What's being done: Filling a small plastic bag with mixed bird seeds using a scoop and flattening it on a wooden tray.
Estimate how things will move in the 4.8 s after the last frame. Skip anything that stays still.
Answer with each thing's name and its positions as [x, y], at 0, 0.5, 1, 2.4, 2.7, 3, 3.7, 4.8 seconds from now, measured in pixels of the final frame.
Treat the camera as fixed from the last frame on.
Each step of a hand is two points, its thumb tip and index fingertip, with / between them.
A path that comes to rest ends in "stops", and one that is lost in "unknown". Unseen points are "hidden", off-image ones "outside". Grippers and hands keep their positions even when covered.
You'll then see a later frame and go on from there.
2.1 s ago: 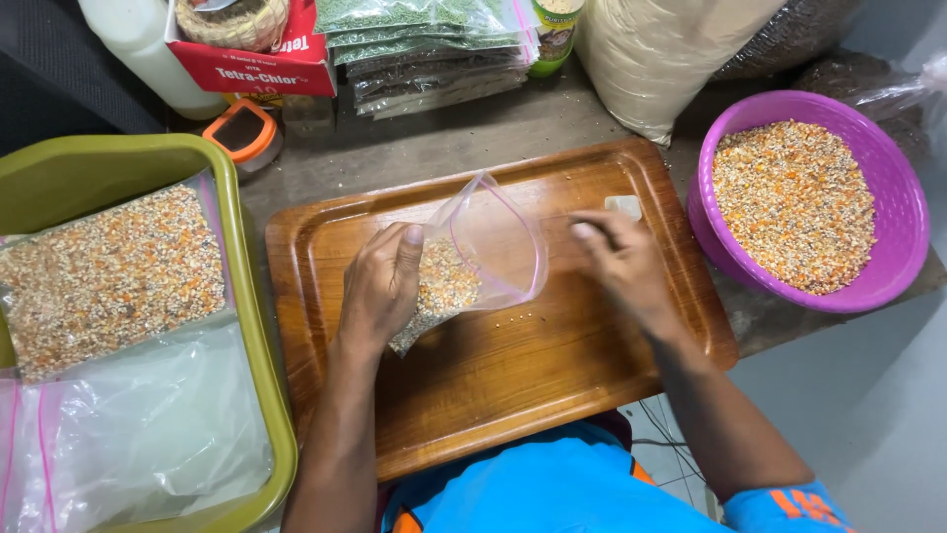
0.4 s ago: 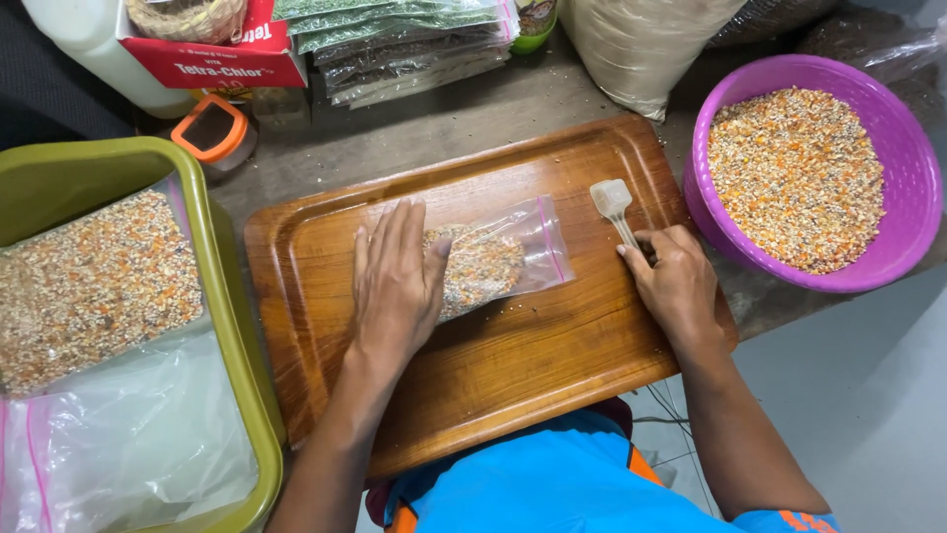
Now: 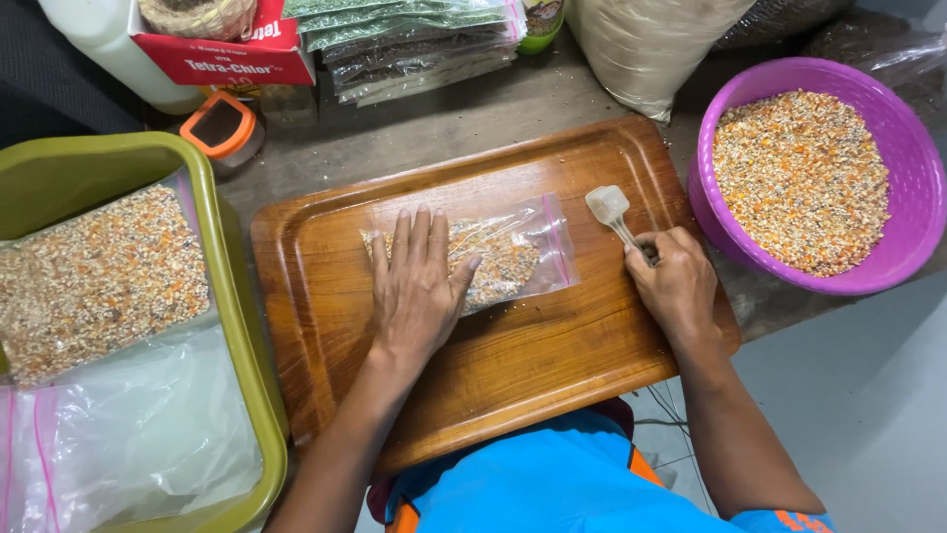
small translucent plastic scoop: [611, 212] [612, 210] [612, 206] [585, 173] [588, 174] [586, 176] [583, 178] [595, 203]
left hand: [480, 259]/[441, 219] [482, 262]/[449, 215] [464, 240]/[430, 199] [449, 248]/[407, 203] [440, 243]/[404, 204] [423, 238]/[398, 197] [446, 253]/[411, 205] [453, 259]/[423, 213]
right hand: [629, 251]/[638, 244] [628, 250]/[638, 243] [632, 245]/[639, 238] [601, 213]/[601, 193] [603, 214]/[605, 194] [602, 216]/[604, 196] [604, 218]/[604, 197] [624, 235]/[618, 221]

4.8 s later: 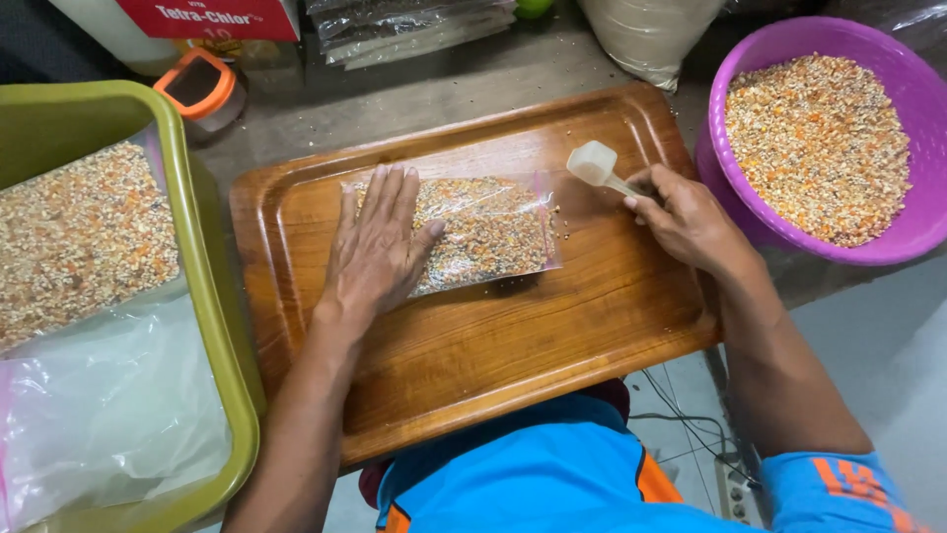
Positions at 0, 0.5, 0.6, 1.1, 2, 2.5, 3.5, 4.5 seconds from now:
small clear zip bag of mixed seeds: [454, 234] [441, 234] [437, 232] stops
small translucent plastic scoop: [599, 169] [597, 210] [579, 208] [547, 210] [558, 205] [580, 202] [565, 212] [583, 186]
right hand: [631, 203]/[623, 190] [634, 238]/[621, 221] [614, 235]/[598, 215] [577, 228]/[566, 210] [588, 218]/[578, 200] [616, 208]/[605, 197] [603, 212]/[590, 200] [624, 190]/[613, 180]

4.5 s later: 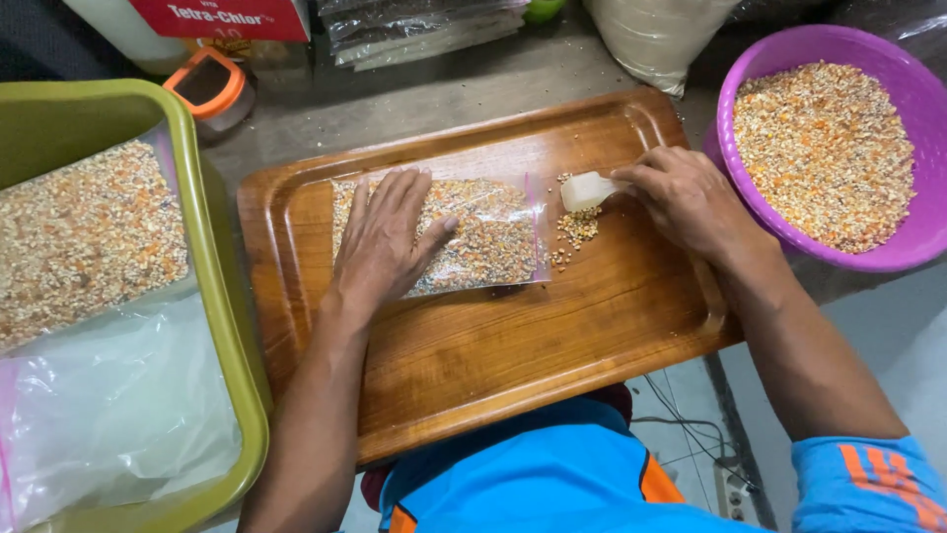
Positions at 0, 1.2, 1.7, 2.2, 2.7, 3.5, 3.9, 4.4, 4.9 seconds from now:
small translucent plastic scoop: [590, 190] [583, 238] [566, 182] [611, 196] [544, 202] [566, 215] [563, 216] [564, 228] [563, 239]
right hand: [631, 194]/[621, 184] [623, 229]/[608, 225] [604, 197]/[594, 185] [650, 219]/[641, 207] [586, 215]/[572, 206] [609, 222]/[598, 213] [606, 227]/[596, 215] [605, 237]/[593, 222] [611, 250]/[594, 238]

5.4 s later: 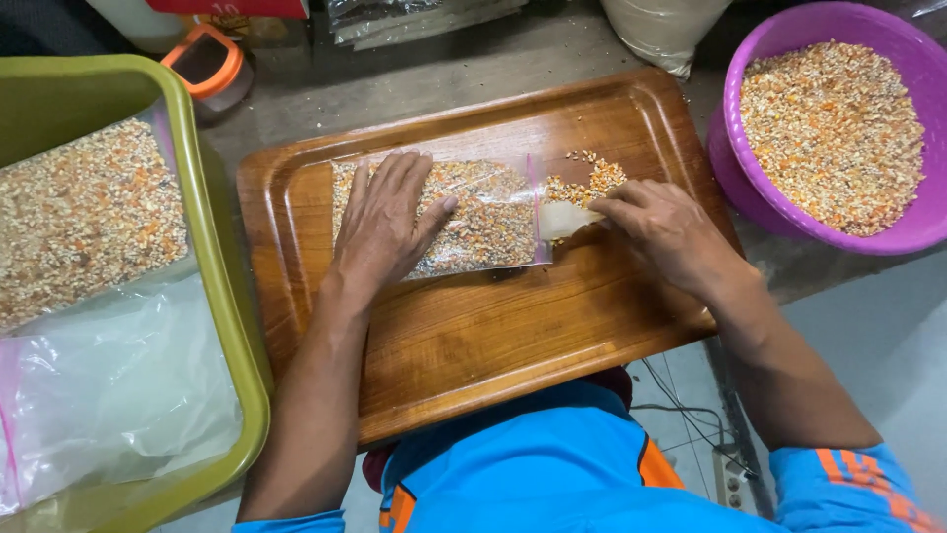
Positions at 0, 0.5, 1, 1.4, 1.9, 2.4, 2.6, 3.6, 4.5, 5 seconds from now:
small translucent plastic scoop: [564, 219] [566, 209] [567, 190] [557, 184] [592, 185] [586, 197] [566, 215] [566, 221] [550, 180] [557, 188]
left hand: [456, 200]/[430, 164] [456, 201]/[430, 164] [457, 200]/[431, 165] [458, 198]/[430, 165] [456, 200]/[430, 165] [456, 201]/[430, 165] [453, 200]/[430, 164] [456, 201]/[430, 164] [488, 218]/[451, 160] [481, 215]/[452, 166]
right hand: [622, 232]/[595, 211] [624, 224]/[595, 198] [612, 198]/[594, 187] [606, 197]/[588, 190] [652, 200]/[630, 187] [645, 212]/[616, 190] [617, 216]/[596, 207] [624, 223]/[595, 211] [589, 191]/[578, 183] [601, 193]/[580, 191]

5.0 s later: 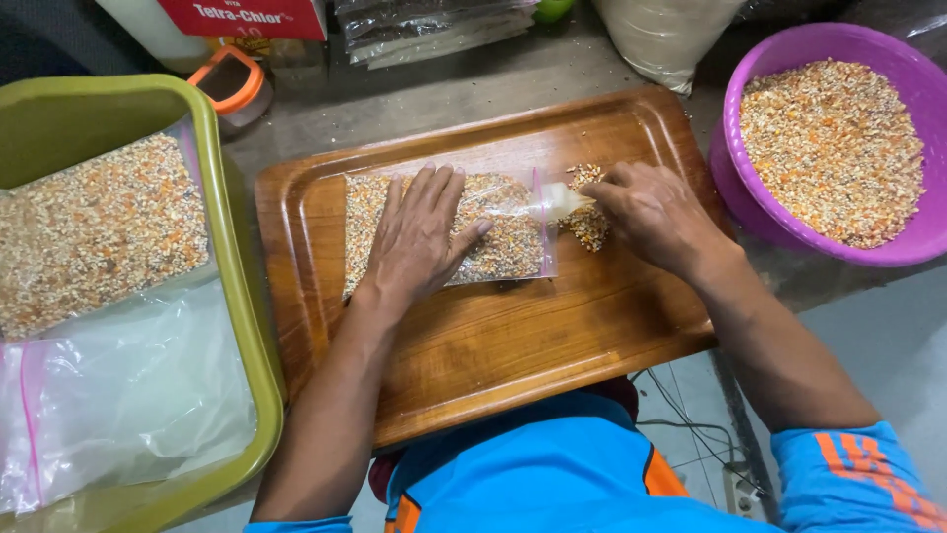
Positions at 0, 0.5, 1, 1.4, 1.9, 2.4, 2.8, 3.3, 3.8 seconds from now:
small translucent plastic scoop: [562, 200] [568, 211] [571, 218] [569, 232] [563, 226] [572, 210] [577, 202] [567, 198] [569, 208]
left hand: [488, 226]/[461, 179] [488, 227]/[461, 183] [488, 228]/[460, 184] [488, 226]/[462, 183] [488, 228]/[462, 183] [487, 228]/[461, 183] [490, 227]/[461, 177] [482, 256]/[430, 189] [498, 466]/[466, 383]
right hand: [605, 205]/[585, 203] [614, 219]/[601, 212] [623, 231]/[599, 215] [620, 240]/[595, 228] [611, 231]/[588, 219] [631, 225]/[601, 204] [628, 210]/[607, 198] [615, 209]/[602, 201] [620, 209]/[589, 194]

